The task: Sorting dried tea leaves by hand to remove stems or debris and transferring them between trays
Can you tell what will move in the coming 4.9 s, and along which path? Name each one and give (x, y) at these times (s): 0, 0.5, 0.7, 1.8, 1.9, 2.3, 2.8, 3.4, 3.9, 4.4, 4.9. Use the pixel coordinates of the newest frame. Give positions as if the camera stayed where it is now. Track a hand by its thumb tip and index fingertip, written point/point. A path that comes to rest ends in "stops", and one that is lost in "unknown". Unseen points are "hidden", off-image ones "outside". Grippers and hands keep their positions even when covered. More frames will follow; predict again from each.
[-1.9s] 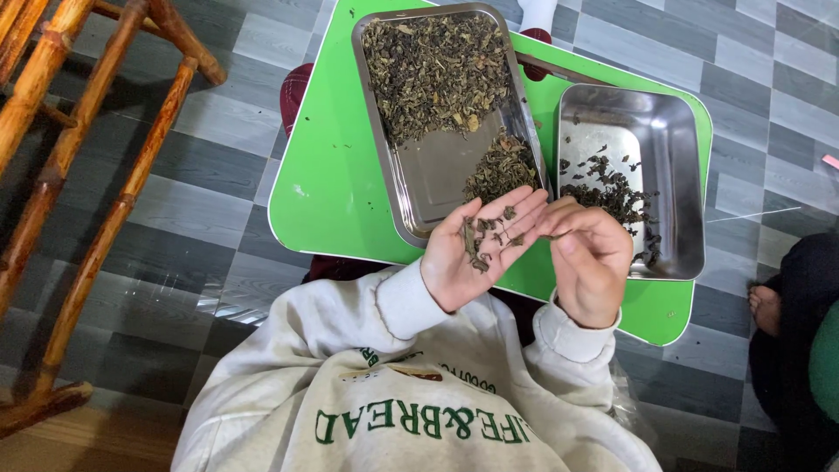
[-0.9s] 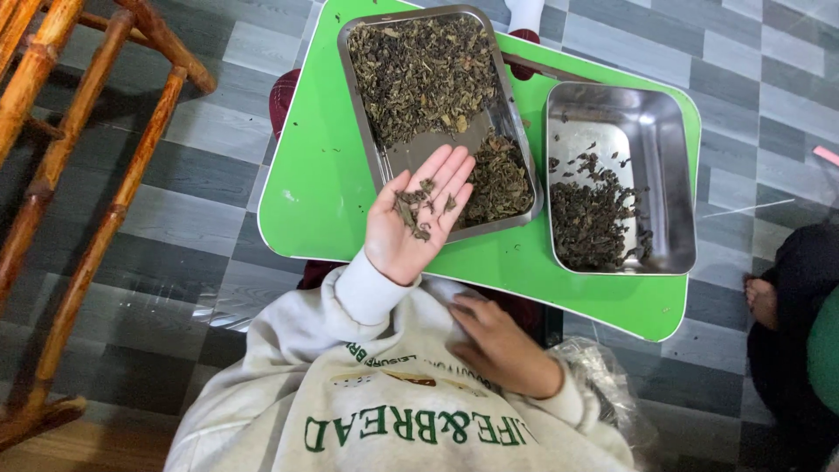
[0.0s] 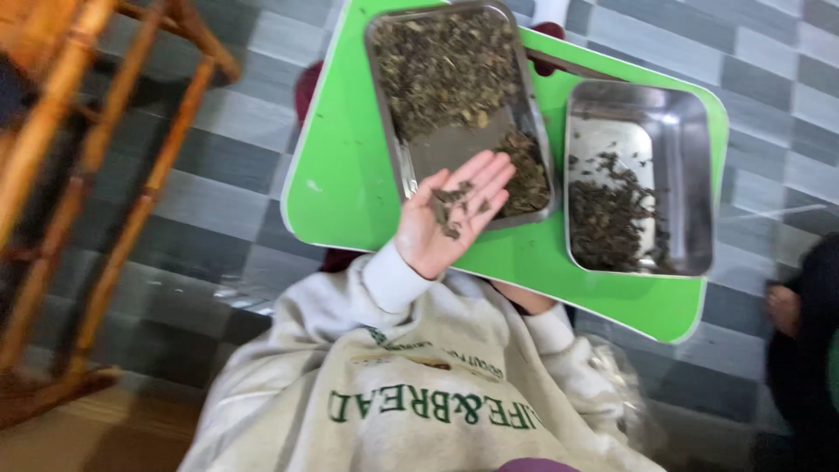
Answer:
small handful of dried tea leaves: (452, 207) (464, 211) (467, 207) (452, 198) (452, 199) (460, 206) (463, 215) (465, 217) (465, 226) (468, 223) (467, 215)
left hand: (446, 172)/(488, 152) (461, 180)/(503, 164) (466, 175)/(507, 160) (449, 164)/(486, 148) (450, 167)/(489, 150) (454, 172)/(496, 156) (457, 178)/(502, 161) (455, 176)/(506, 161) (464, 181)/(512, 172) (466, 185)/(515, 173) (470, 181)/(508, 172)
right hand: (471, 276)/(471, 258) (492, 286)/(494, 273) (498, 295)/(500, 285) (512, 308)/(523, 315) (525, 280)/(541, 288) (509, 215)/(504, 204) (482, 219)/(480, 211) (538, 229)/(539, 223) (469, 232)/(468, 224) (490, 221)/(487, 213) (616, 216)/(613, 215)

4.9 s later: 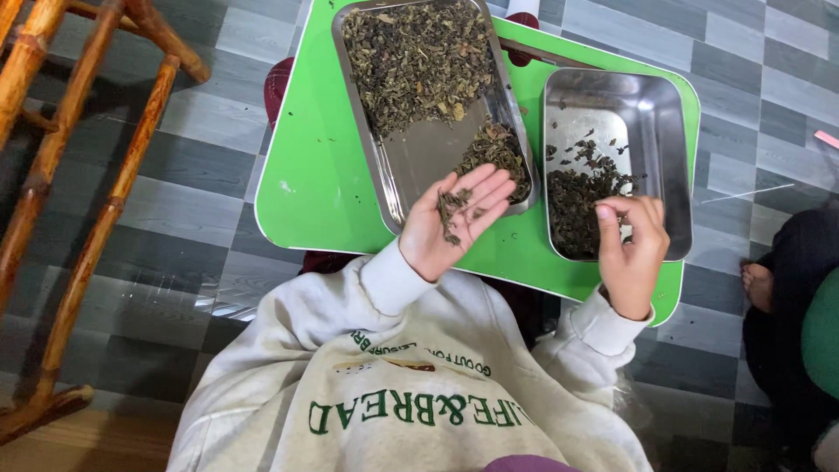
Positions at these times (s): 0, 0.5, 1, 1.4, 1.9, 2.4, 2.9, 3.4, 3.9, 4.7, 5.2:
small pinch of dried tea leaves: hidden hidden hidden hidden hidden hidden hidden (387, 37) (395, 7) (450, 166) (460, 203)
left hand: (455, 177)/(493, 166) (555, 113)/(568, 131) (487, 50)/(509, 59) (446, 105)/(458, 78) (467, 141)/(500, 72) (453, 76)/outside (402, 97)/(421, 40) (403, 48)/(410, 33) outside (438, 129)/(481, 119) (453, 169)/(493, 161)
right hand: (603, 205)/(600, 205) (644, 235)/(637, 226) (659, 242)/(651, 237) (663, 236)/(654, 231) (642, 237)/(638, 232) (642, 240)/(638, 234) (637, 241)/(632, 235) (635, 241)/(630, 238) (628, 240)/(625, 237) (498, 191)/(499, 168) (476, 201)/(469, 191)

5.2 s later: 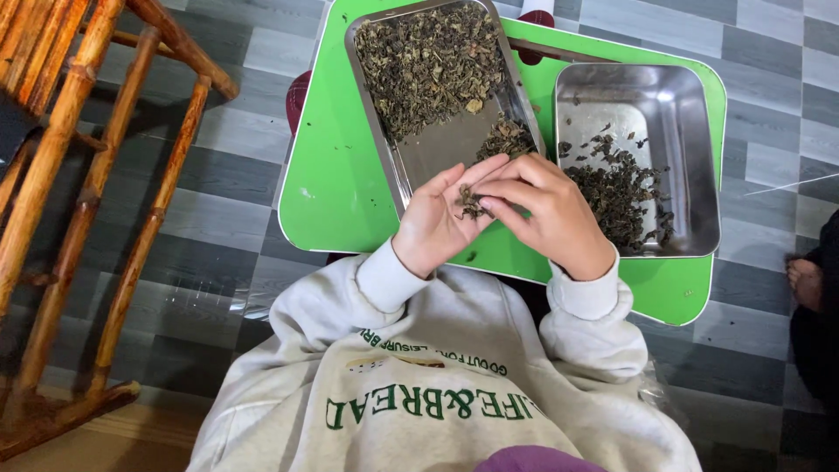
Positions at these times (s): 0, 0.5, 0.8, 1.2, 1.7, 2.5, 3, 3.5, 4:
small pinch of dried tea leaves: (471, 202) (472, 199) (471, 199) (444, 190) (424, 177) (417, 164) stops
left hand: (462, 168)/(503, 159) (461, 164)/(500, 152) (462, 161)/(505, 150) (437, 149)/(477, 134) (411, 139)/(449, 122) (407, 129)/(440, 112) (407, 130)/(440, 113) (406, 130)/(438, 112) (410, 134)/(444, 116)
right hand: (482, 199)/(475, 190) (487, 187)/(481, 183) (537, 182)/(528, 176) (599, 206)/(605, 194) (508, 342)/(494, 333) (441, 235)/(439, 224) (462, 304)/(458, 297) (512, 332)/(507, 330) (607, 272)/(611, 266)

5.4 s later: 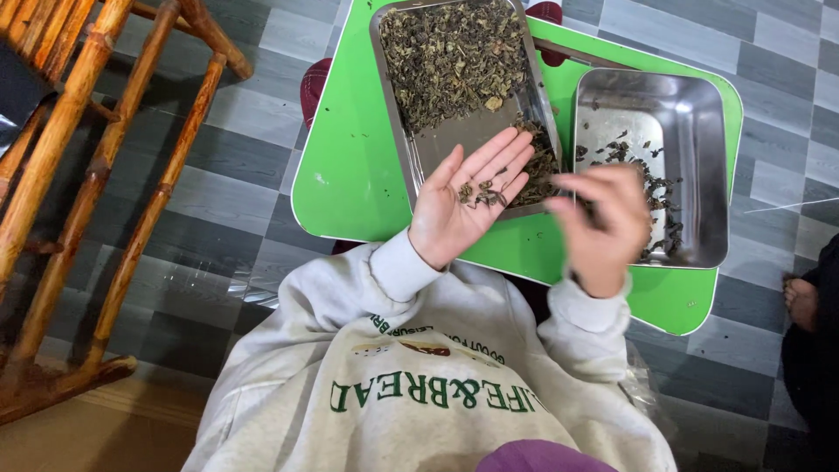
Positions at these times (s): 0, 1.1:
left hand: (460, 147)/(512, 131) (476, 154)/(527, 152)
right hand: (546, 197)/(559, 178) (530, 200)/(539, 189)

